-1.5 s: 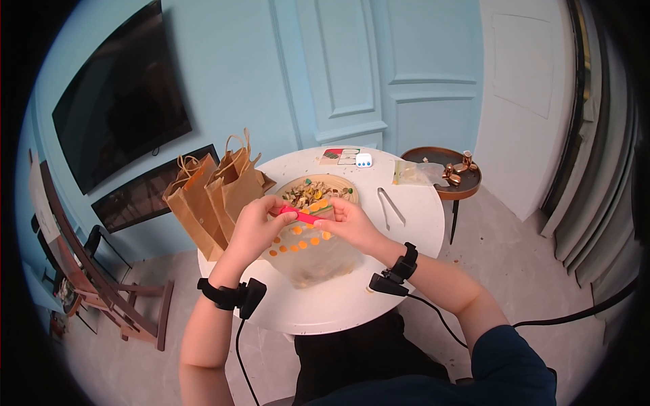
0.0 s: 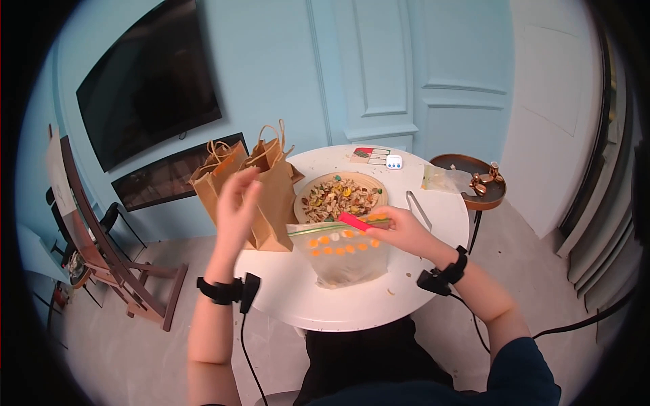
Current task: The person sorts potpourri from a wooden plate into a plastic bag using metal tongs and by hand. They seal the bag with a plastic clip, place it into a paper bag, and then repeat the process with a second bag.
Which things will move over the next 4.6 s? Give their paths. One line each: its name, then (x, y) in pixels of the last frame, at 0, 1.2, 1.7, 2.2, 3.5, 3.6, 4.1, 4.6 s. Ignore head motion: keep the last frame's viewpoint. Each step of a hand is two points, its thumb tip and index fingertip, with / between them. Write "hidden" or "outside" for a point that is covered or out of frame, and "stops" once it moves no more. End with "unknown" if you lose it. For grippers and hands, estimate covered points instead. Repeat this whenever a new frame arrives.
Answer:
clear zip bag with orange dots: (342, 252) (345, 245) (356, 236) (360, 230) (356, 258) stops
pink plastic sealing clip: (356, 222) (372, 224) (377, 213) (380, 209) (382, 227) (382, 227) (382, 227) hidden
brown paper bag with handles: (295, 175) (295, 175) (283, 166) (280, 168) (337, 142) (330, 149) (328, 213) (307, 220)
left hand: (258, 186)/(257, 172) (290, 186)/(299, 175) (304, 176)/(299, 177) (298, 180)/(295, 182) (269, 164)/(274, 143) (260, 171)/(269, 149) (258, 237)/(270, 224) (296, 307)/(284, 272)
right hand: (369, 229)/(367, 216) (378, 243)/(378, 238) (378, 233)/(379, 238) (381, 232)/(379, 242) (412, 180)/(417, 165) (408, 186)/(409, 173) (391, 176)/(384, 167) (326, 174)/(338, 181)

